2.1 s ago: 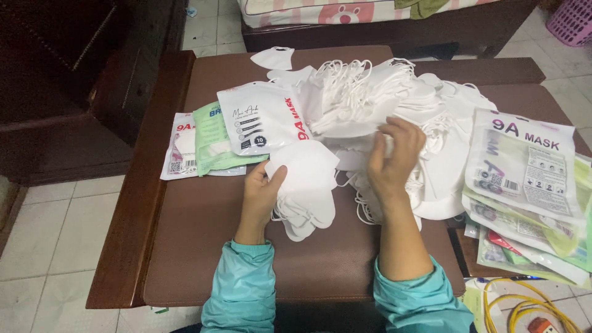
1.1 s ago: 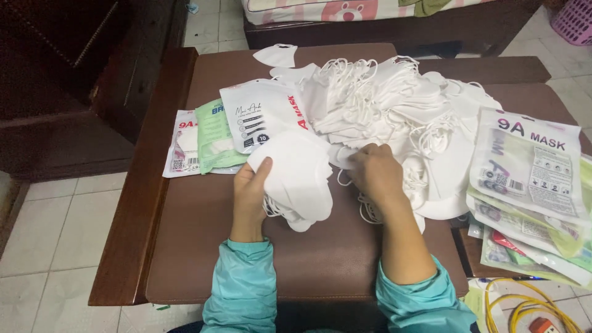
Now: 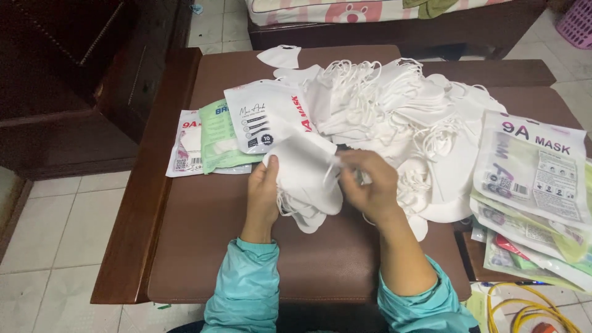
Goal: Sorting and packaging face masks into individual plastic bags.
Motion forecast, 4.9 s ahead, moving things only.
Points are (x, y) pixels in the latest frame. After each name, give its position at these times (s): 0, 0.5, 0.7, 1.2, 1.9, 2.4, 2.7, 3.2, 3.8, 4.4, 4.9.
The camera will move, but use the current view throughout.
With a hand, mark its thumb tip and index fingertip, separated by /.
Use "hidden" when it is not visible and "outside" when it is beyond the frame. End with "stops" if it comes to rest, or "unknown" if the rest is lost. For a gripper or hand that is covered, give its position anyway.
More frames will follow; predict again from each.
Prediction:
stack of white face masks: (303, 185) (299, 180) (301, 186) (294, 184) (313, 177) (314, 179) (319, 182) (311, 186) (297, 175) (296, 170) (295, 171)
left hand: (271, 159)/(281, 158) (285, 170)/(276, 156) (278, 175)/(267, 152) (272, 167)/(281, 167) (272, 178)/(291, 156) (287, 183)/(295, 173) (295, 194)/(299, 172) (312, 194)/(297, 175) (286, 175)/(287, 155) (286, 172)/(289, 153) (287, 169)/(293, 152)
right hand: (345, 164)/(344, 162) (320, 203)/(315, 187) (348, 170)/(343, 151) (329, 189)/(332, 171) (332, 194)/(335, 178) (332, 188)/(329, 171) (340, 188)/(339, 178) (326, 197)/(327, 172) (342, 193)/(336, 164) (337, 200)/(332, 154) (336, 193)/(332, 155)

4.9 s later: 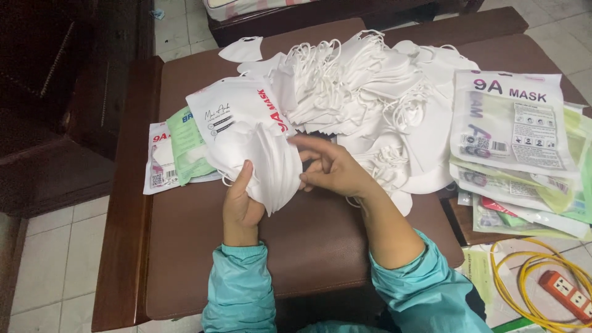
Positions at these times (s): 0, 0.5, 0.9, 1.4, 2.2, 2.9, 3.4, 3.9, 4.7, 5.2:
right hand: (305, 179)/(293, 142) (299, 185)/(290, 161) (301, 170)/(291, 148) (300, 166)/(293, 146) (293, 182)/(287, 153) (296, 171)/(288, 148) (292, 174)/(285, 155) (294, 174)/(287, 154) (294, 168)/(286, 150) (291, 176)/(285, 151)

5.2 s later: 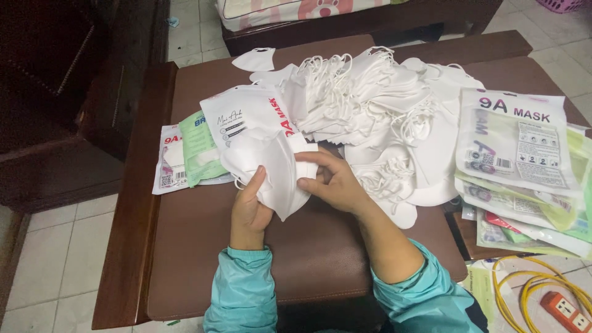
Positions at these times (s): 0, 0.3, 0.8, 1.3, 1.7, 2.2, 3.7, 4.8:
stack of white face masks: (272, 171) (272, 171) (271, 170) (274, 172) (293, 175) (283, 173) (225, 236) (371, 190)
clear 9A MASK bag with purple lettering: (512, 139) (512, 139) (512, 139) (512, 139) (512, 139) (523, 132) (343, 251) (270, 236)
left hand: (260, 171)/(264, 154) (260, 171)/(263, 154) (261, 170)/(264, 152) (272, 175)/(252, 158) (300, 194)/(284, 185) (288, 188)/(280, 181) (236, 252)/(226, 231) (233, 241)/(219, 222)
right hand: (300, 183)/(295, 159) (301, 185)/(296, 158) (308, 173)/(302, 144) (306, 182)/(318, 125) (318, 188)/(315, 161) (453, 167)/(456, 147) (288, 237)/(285, 216) (382, 199)/(388, 184)

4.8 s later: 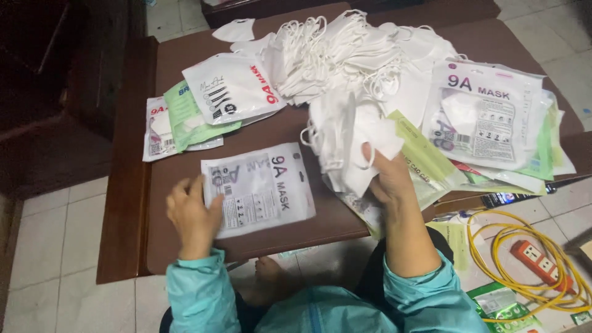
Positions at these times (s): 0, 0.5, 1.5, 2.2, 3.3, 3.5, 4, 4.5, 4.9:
stack of white face masks: (352, 143) (334, 153) (299, 204) (261, 193) hidden hidden hidden hidden hidden
clear 9A MASK bag with purple lettering: (257, 189) (255, 191) (229, 199) (241, 198) (264, 217) (268, 217) (208, 123) (204, 96) (205, 98)
yellow-green mask bag: (416, 171) (416, 171) (416, 171) (416, 171) (416, 171) (416, 171) (395, 193) (393, 188) (449, 137)
left hand: (223, 198)/(208, 180) (303, 185)/(284, 158) (267, 195)/(269, 187) (282, 205)/(286, 197) (215, 223)/(224, 217) (218, 230)/(222, 218) (196, 166)/(191, 157) (207, 129)/(176, 111) (271, 154)/(265, 143)
right hand: (361, 150)/(368, 138) (349, 156)/(357, 145) (307, 195)/(295, 179) (282, 206)/(280, 199) (291, 203)/(288, 166) (291, 180)/(288, 173) (364, 175)/(366, 158) (416, 205)/(446, 184) (481, 159)/(492, 164)

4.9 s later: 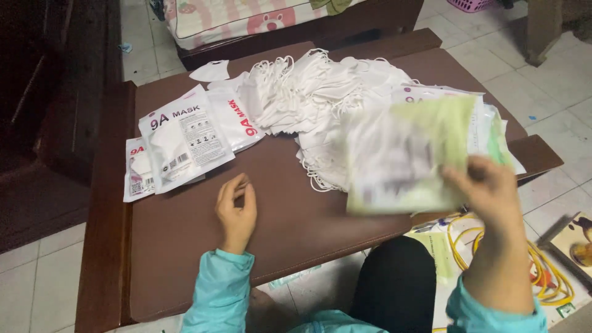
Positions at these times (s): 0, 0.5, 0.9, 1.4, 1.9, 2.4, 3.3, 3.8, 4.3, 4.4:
yellow-green mask bag: (409, 155) (428, 92) stops
small bunch of white face masks: hidden hidden hidden (287, 135) (288, 148) (279, 151) (269, 164) (269, 164) (260, 172) (261, 174)
white face mask: hidden hidden hidden hidden hidden hidden (302, 136) (298, 129) (294, 138) (288, 155)
left hand: (250, 185)/(244, 175) (271, 161)/(270, 155) (262, 165)/(263, 159) (259, 163)/(259, 158) (254, 163)/(255, 157) (251, 156)/(249, 154) (264, 169)/(247, 152) (248, 163)/(238, 148) (246, 159)/(249, 151) (238, 158)/(247, 151)
right hand: (438, 172)/(448, 176) (340, 145)/(344, 128) (299, 144)/(288, 119) (314, 145)/(305, 135) (300, 170)/(285, 159) (280, 166)/(277, 163) (298, 170)/(292, 158) (316, 150)/(315, 136) (325, 130)/(316, 129) (308, 139)/(301, 135)

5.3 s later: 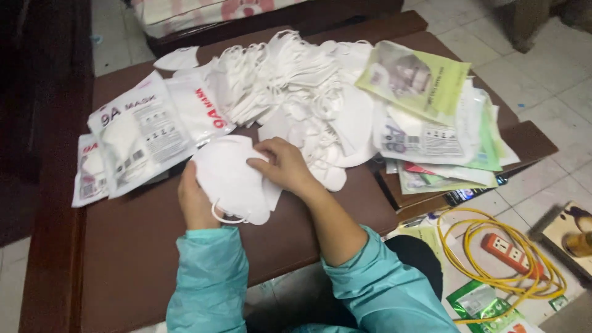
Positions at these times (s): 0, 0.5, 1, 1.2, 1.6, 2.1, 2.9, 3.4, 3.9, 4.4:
small bunch of white face masks: (231, 180) (233, 183) (203, 199) (218, 197) (217, 179) (230, 179) (247, 192) (243, 189) (242, 193) (239, 187)
white face mask: (231, 174) (252, 160) hidden hidden hidden hidden hidden hidden hidden hidden
white face mask: hidden hidden (258, 180) (259, 182) (269, 151) (224, 157) hidden hidden hidden hidden
white face mask: hidden hidden hidden hidden hidden (256, 125) (238, 158) (240, 167) hidden hidden
white face mask: hidden hidden hidden hidden hidden hidden hidden (269, 135) (237, 158) (237, 165)
left hand: (193, 159)/(199, 157) (191, 158)/(199, 150) (185, 175)/(179, 164) (191, 176)/(187, 161) (182, 172)/(179, 159) (210, 167)/(194, 150) (225, 170)/(222, 160) (224, 174)/(223, 161) (215, 163)/(223, 160) (222, 172)/(209, 155)
right hand: (252, 161)/(256, 152) (279, 134)/(276, 129) (258, 159)/(254, 139) (255, 172)/(247, 147) (273, 124)/(276, 122) (256, 133)/(253, 119) (240, 141)/(249, 116) (278, 136)/(274, 119) (248, 140)/(250, 118) (282, 136)/(282, 117)

